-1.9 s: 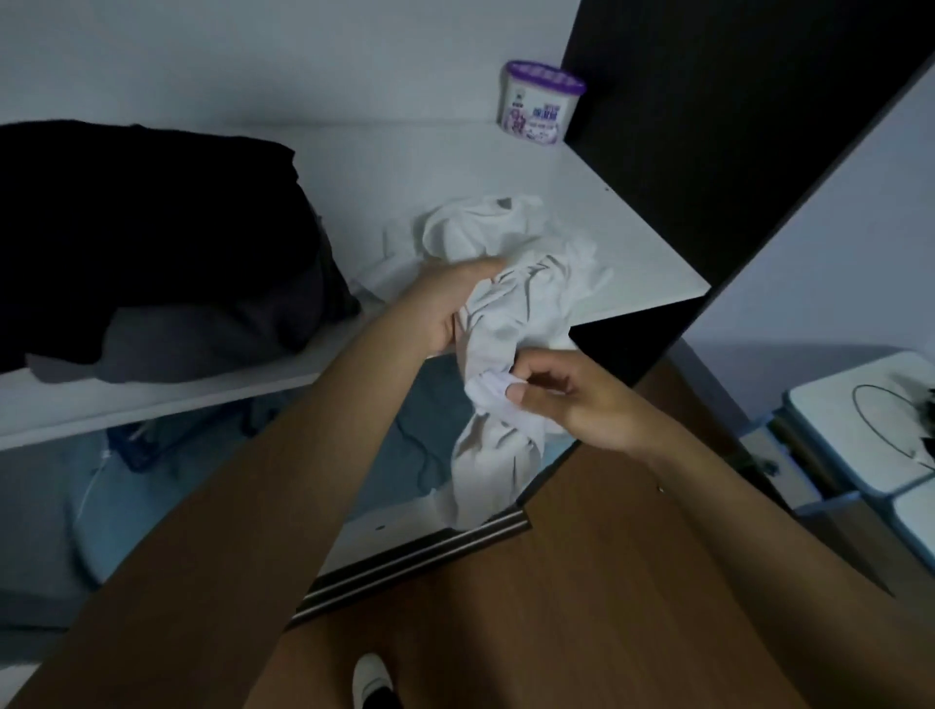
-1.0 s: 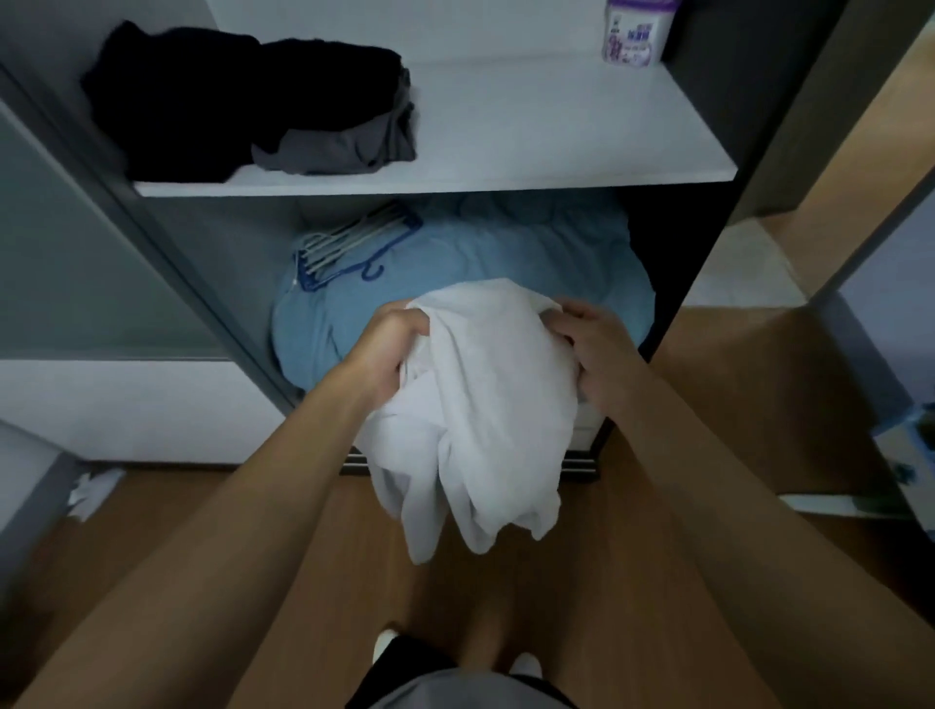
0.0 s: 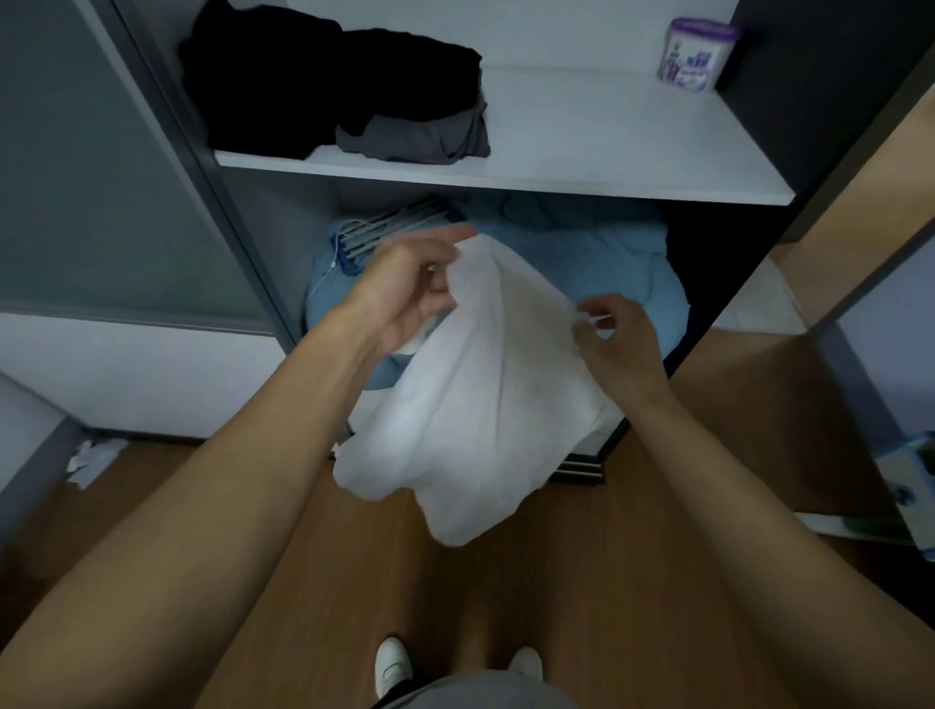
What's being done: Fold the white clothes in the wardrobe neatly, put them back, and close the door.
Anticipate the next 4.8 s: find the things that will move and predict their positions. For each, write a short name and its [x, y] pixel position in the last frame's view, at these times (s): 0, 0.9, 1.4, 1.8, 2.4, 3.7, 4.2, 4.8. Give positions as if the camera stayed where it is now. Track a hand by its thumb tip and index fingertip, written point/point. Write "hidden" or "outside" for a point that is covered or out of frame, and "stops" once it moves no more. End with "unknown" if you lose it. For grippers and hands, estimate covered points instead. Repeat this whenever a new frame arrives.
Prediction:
white T-shirt with black lettering: [479, 392] [488, 407] [459, 420] [472, 331] [495, 413] [457, 448] [452, 436] [447, 466]
left hand: [452, 260]/[474, 236] [404, 335]/[402, 323] [494, 324]/[480, 340] [446, 410]/[440, 352] [456, 313]/[469, 323] [390, 358]/[415, 348] [351, 369]/[368, 362] [397, 379]/[377, 396]
right hand: [575, 322]/[573, 309] [548, 294]/[532, 307] [467, 377]/[479, 340] [503, 278]/[501, 280] [528, 357]/[559, 342] [548, 400]/[535, 400] [554, 367]/[557, 379] [523, 429]/[531, 436]

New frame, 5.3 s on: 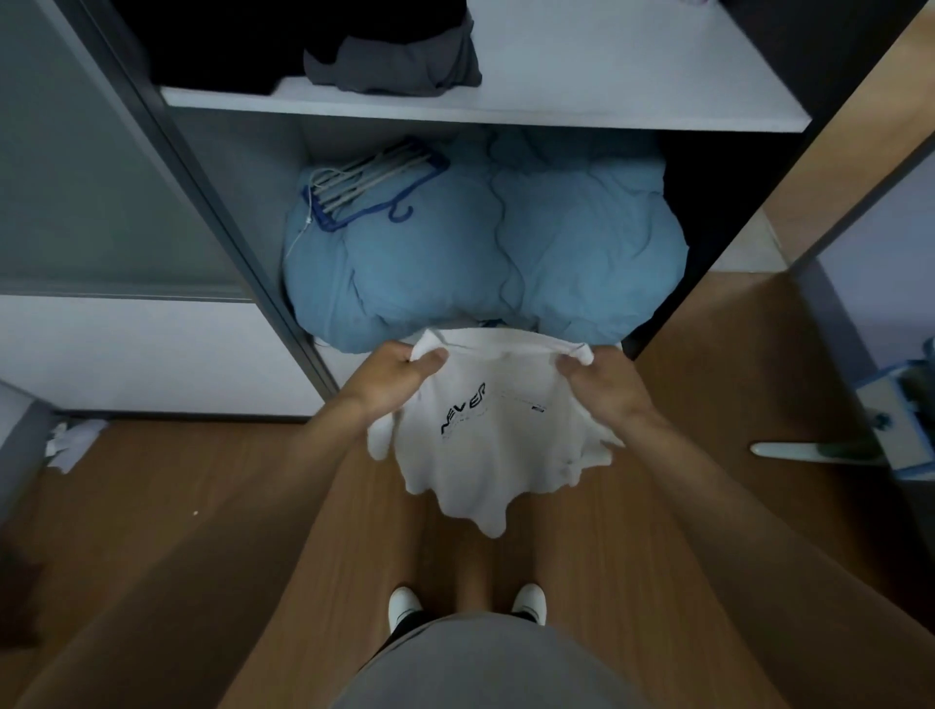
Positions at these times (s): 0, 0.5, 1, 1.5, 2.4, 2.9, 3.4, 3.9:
white T-shirt with black lettering: [494, 417] [475, 423] [452, 424] [452, 429] [483, 413] [453, 412] [463, 415] [478, 433]
left hand: [446, 351]/[432, 386] [502, 375]/[493, 343] [491, 335]/[500, 335] [494, 349]/[485, 341] [408, 412]/[410, 406] [361, 365]/[376, 353] [372, 346]/[396, 345] [447, 361]/[441, 337]
right hand: [560, 355]/[563, 374] [496, 333]/[486, 348] [492, 341]/[499, 322] [506, 348]/[513, 356] [521, 350]/[534, 347] [545, 359]/[505, 367] [476, 382]/[513, 376] [470, 387]/[466, 394]

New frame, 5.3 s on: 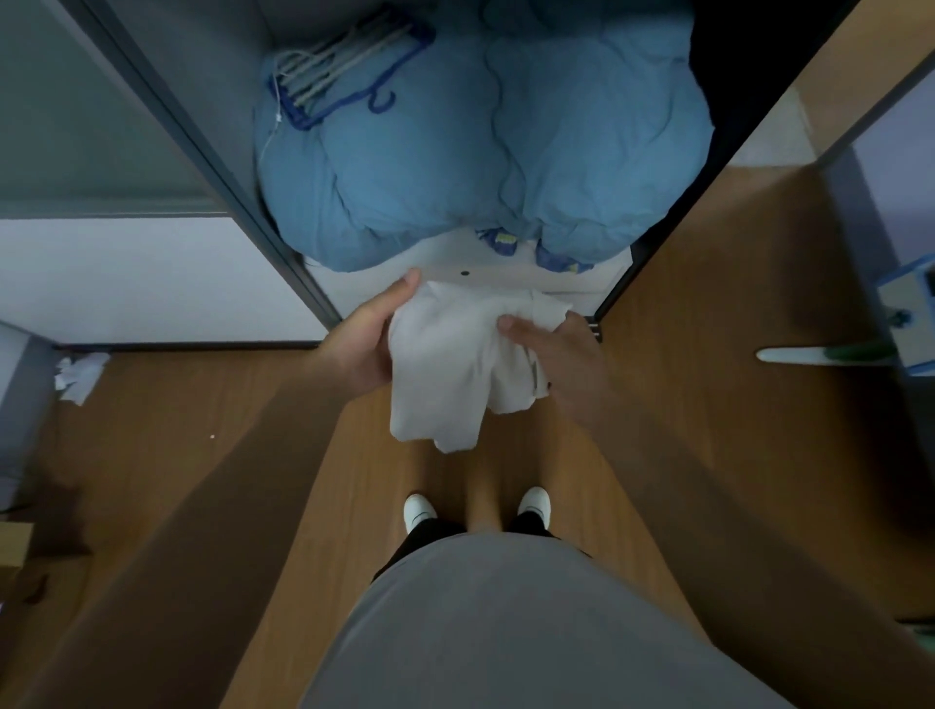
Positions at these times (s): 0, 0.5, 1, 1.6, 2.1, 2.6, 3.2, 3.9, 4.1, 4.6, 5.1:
white T-shirt with black lettering: [460, 358] [473, 363] [484, 368] [469, 374] [461, 360] [462, 390] [415, 358] [331, 274] [292, 208] [268, 14] outside
left hand: [420, 274]/[450, 290] [445, 297]/[454, 310] [439, 323]/[456, 285] [408, 299]/[420, 298] [402, 313]/[425, 301] [410, 350]/[421, 325] [373, 370]/[384, 343] [236, 223]/[215, 191] [222, 195]/[210, 98] outside outside
right hand: [501, 321]/[498, 311] [506, 308]/[504, 302] [520, 338]/[524, 340] [523, 333]/[507, 318] [528, 371]/[513, 337] [492, 359]/[498, 354] [453, 253]/[432, 266] [403, 243]/[395, 210] [334, 124]/[387, 57] outside outside

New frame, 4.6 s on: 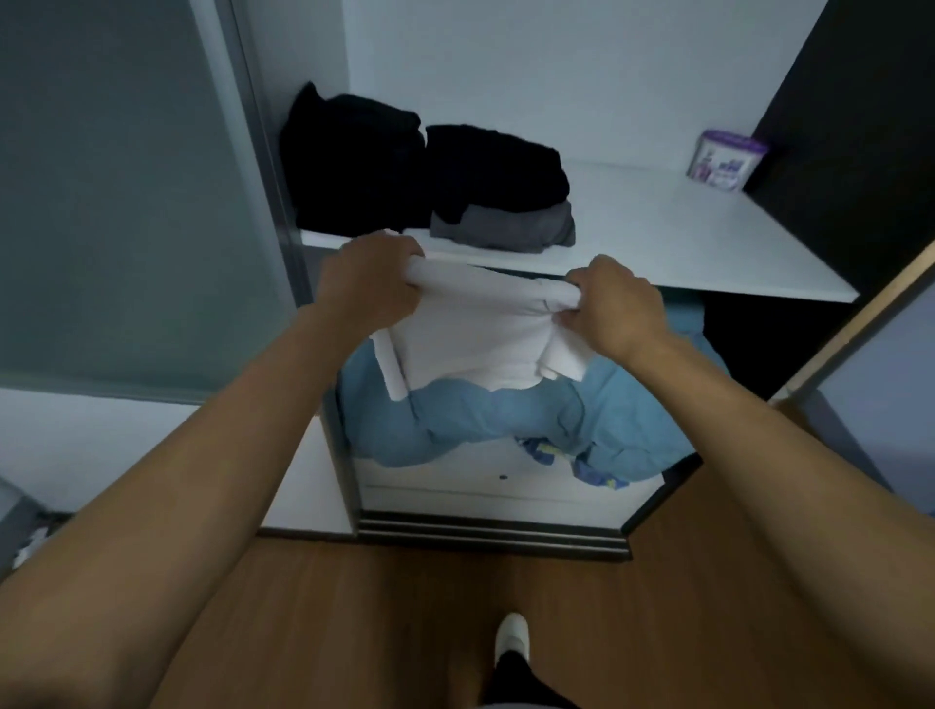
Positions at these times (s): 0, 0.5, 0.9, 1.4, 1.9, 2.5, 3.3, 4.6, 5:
white T-shirt with black lettering: [482, 322] [521, 35] [511, 150] [507, 154] [494, 160] [520, 138] [512, 110] [502, 113] [502, 113]
stack of folded black clothes: [354, 164] [354, 164] [354, 164] [354, 164] [354, 164] [369, 149] [392, 109] [389, 96] hidden
stack of folded black and gray clothes: [500, 187] [500, 187] [500, 187] [500, 187] [500, 187] [493, 195] [497, 165] [508, 167] [508, 167]
sliding wardrobe door with frosted glass panel: hidden hidden hidden hidden hidden hidden hidden [295, 154] [394, 166]
left hand: [406, 284]/[420, 258] [440, 33]/[456, 9] [468, 116]/[444, 124] [451, 116]/[441, 131] [449, 127]/[439, 129] [400, 141]/[377, 121] [415, 139]/[398, 109] [309, 193]/[300, 171] [433, 161]/[441, 101]
right hand: [565, 308]/[574, 308] [592, 87]/[609, 66] [571, 140]/[566, 170] [563, 154]/[558, 173] [543, 149]/[547, 153] [465, 169]/[470, 137] [472, 140]/[473, 115] [325, 117]/[297, 146] [463, 145]/[451, 164]

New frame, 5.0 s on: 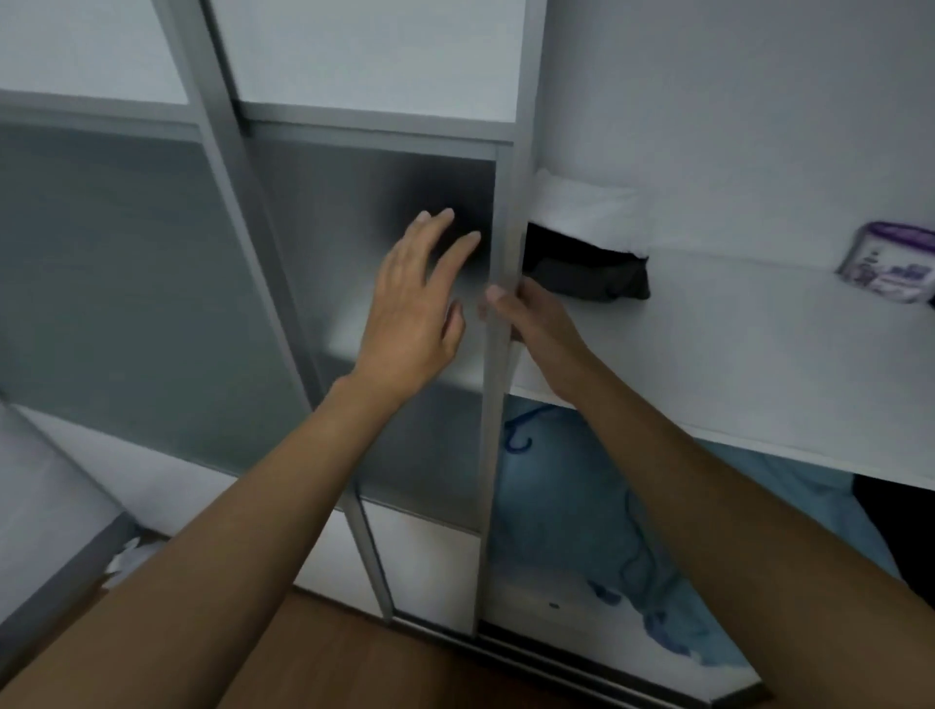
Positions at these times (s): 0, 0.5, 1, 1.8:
sliding wardrobe door with frosted glass panel: [402, 307] [544, 344] [688, 374] [830, 410]
left hand: [451, 301]/[464, 237] [647, 339]/[728, 280] [867, 383]/outside outside
right hand: [489, 285]/[480, 298] [811, 349]/[789, 358] outside outside

